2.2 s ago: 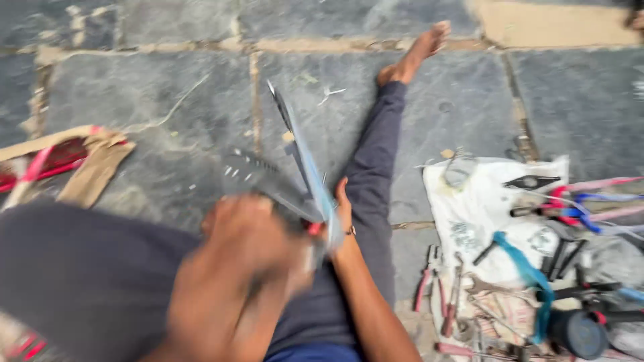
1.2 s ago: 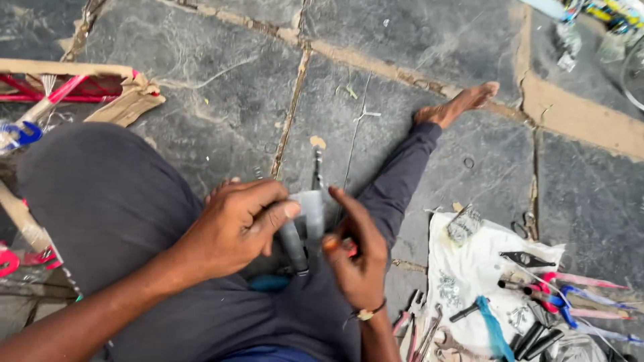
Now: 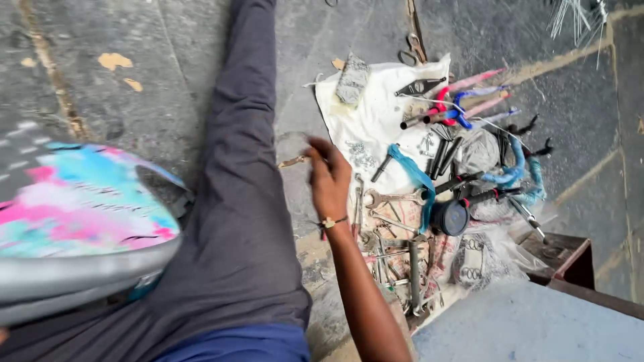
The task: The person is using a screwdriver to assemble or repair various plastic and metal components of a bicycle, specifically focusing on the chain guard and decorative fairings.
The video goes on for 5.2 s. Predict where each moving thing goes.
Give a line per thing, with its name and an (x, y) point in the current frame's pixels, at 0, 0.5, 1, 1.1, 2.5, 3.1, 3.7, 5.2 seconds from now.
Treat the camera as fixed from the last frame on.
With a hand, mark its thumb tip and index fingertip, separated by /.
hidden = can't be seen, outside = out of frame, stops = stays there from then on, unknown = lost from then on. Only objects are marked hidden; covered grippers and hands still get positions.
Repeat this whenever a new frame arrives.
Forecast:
red-handled screwdriver: hidden (369, 189) (343, 189) (330, 190) (96, 251) (96, 266) (89, 279) (84, 240)
right hand: (318, 164)/(314, 148) (359, 192)/(362, 192) (349, 165)/(350, 166) (317, 164)/(316, 154) (46, 282)/(57, 267) (48, 274)/(50, 263) (42, 280)/(38, 269) (52, 295)/(74, 276)

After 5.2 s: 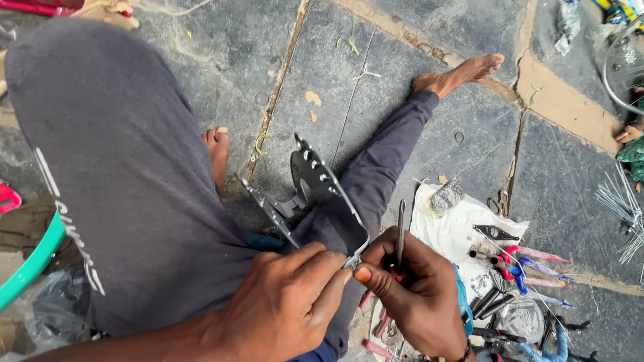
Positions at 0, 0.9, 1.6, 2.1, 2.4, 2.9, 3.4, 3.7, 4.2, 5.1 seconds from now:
grey floral plastic bicycle guard: (322, 206) (320, 201) (332, 204) (343, 212) (350, 218) (356, 240) (350, 242) (359, 242) (350, 233) (344, 227)
red-handled screwdriver: (399, 256) (400, 304) (416, 313) (413, 325) (412, 317) (390, 262) (384, 246) (405, 335) (394, 333) (409, 316)
left hand: (341, 282)/(339, 268) (346, 261)/(336, 260) (357, 262)/(347, 263) (367, 269)/(358, 264) (366, 270)/(357, 268) (356, 303)/(360, 290) (368, 296)/(355, 292) (372, 291)/(358, 292) (371, 293)/(356, 296) (367, 280)/(357, 283)
right hand: (358, 272)/(369, 268) (425, 346)/(425, 314) (436, 357)/(460, 329) (430, 359)/(430, 342) (436, 343)/(436, 329) (386, 284)/(385, 273) (386, 281)/(392, 259) outside/(464, 342) outside/(421, 342) (441, 360)/(446, 323)

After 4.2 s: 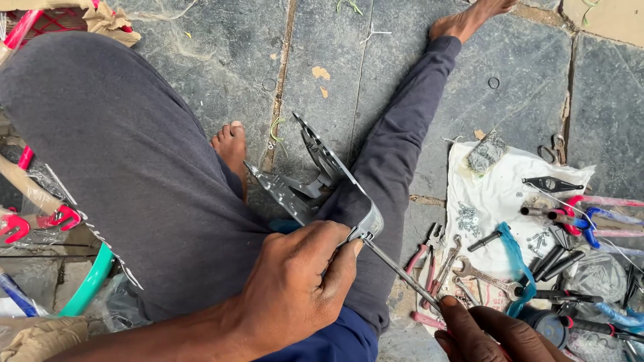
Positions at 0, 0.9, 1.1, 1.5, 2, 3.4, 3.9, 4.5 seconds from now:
grey floral plastic bicycle guard: (327, 191) (319, 186) (317, 182) (313, 182) (312, 179) (276, 160) (269, 164) (258, 159)
red-handled screwdriver: (423, 294) (427, 272) (446, 291) (445, 286) (423, 265) (332, 175) (330, 175) (327, 174)
left hand: (357, 249)/(344, 254) (352, 236)/(341, 240) (352, 235)/(340, 240) (348, 231)/(334, 234) (346, 230)/(332, 236) (309, 199)/(302, 172) (309, 201)/(297, 180) (300, 182)/(291, 180)
right hand: (453, 328)/(453, 299) (468, 314)/(470, 274) (465, 309)/(462, 288) (464, 308)/(466, 293) (469, 308)/(468, 269) (325, 177)/(324, 169) (323, 175)/(323, 169) (318, 177)/(315, 164)

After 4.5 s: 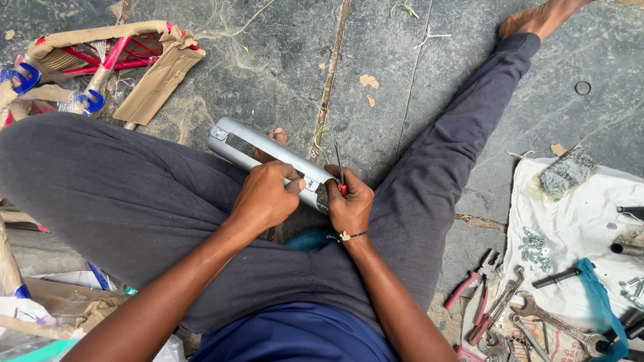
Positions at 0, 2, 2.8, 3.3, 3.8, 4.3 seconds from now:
grey floral plastic bicycle guard: (267, 159) hidden (426, 151) (416, 149) (425, 155) (432, 156)
red-handled screwdriver: (341, 179) hidden (433, 290) (460, 248) (454, 256) (455, 261)
right hand: (331, 181)/(329, 168) (568, 288)/(581, 295) (446, 249)/(451, 245) (433, 229)/(440, 228) (440, 233)/(454, 235) (441, 236)/(451, 241)

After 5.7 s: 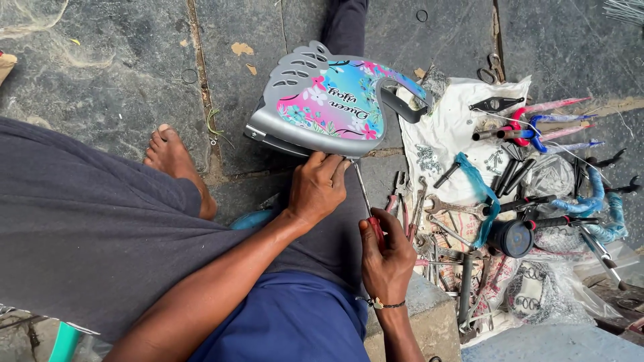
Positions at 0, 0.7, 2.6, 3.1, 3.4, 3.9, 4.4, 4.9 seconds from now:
grey floral plastic bicycle guard: (324, 103) (324, 104) (317, 94) (313, 93) (308, 90) (306, 91) (301, 88) (293, 93)
red-handled screwdriver: (369, 211) (365, 212) (355, 211) (352, 201) (350, 199) (357, 210) (357, 203) (349, 210)
left hand: (347, 163)/(344, 161) (347, 163)/(344, 160) (333, 162)/(333, 155) (332, 160)/(331, 155) (330, 160)/(330, 155) (330, 157)/(327, 153) (325, 156)/(322, 154) (320, 159)/(319, 155)
right hand: (363, 221)/(371, 211) (361, 222)/(370, 212) (364, 209)/(355, 206) (365, 212)/(352, 205) (349, 211)/(356, 201) (349, 211)/(348, 202) (354, 205)/(353, 196) (358, 209)/(343, 200)

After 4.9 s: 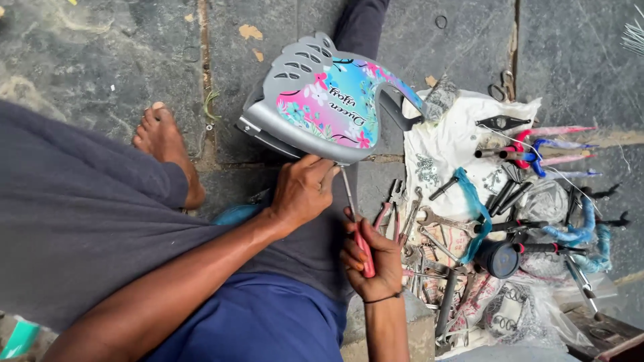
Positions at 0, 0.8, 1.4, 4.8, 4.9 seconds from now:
grey floral plastic bicycle guard: (317, 103) (209, 58) (259, 57) outside outside
red-handled screwdriver: (356, 223) (326, 152) (359, 165) hidden hidden
left hand: (336, 170)/(335, 166) (196, 162)/(161, 150) unknown
right hand: (366, 224)/(351, 213) (296, 183)/(322, 108) (350, 179)/(370, 122) outside outside/(100, 339)

